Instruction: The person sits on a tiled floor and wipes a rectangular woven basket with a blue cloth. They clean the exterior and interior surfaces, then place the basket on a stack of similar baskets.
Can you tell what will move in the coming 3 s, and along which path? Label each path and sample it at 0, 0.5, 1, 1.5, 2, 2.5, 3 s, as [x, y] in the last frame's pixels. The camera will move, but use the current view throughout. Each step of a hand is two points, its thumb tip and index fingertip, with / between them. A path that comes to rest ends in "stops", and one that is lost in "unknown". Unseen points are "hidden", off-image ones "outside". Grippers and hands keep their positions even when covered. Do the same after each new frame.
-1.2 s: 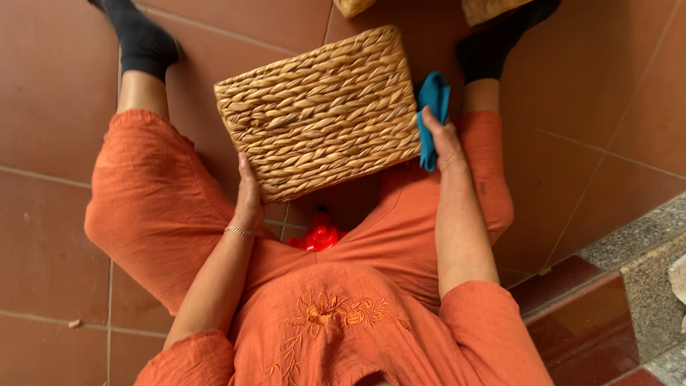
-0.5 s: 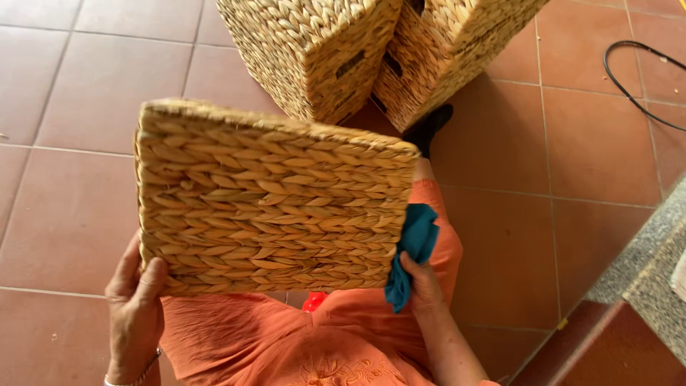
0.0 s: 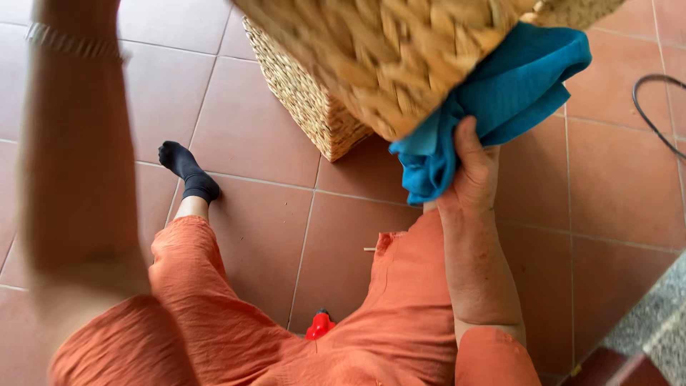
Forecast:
rectangular woven basket: [386, 48] [362, 46] [344, 58] [320, 26] outside stops
blue cloth: [493, 102] [475, 64] [422, 154] [391, 238] [355, 223] [367, 145] [340, 214]
left hand: outside [291, 47]/[280, 35] [280, 48]/[270, 37] [324, 219]/[328, 209] [348, 173]/[340, 167] [328, 143]/[350, 139] [354, 261]/[356, 221]
right hand: [462, 119]/[461, 89] [464, 66]/[465, 51] [429, 144]/[414, 137] [398, 215]/[381, 219] [341, 220]/[344, 216] [354, 165]/[359, 128] [346, 233]/[340, 218]

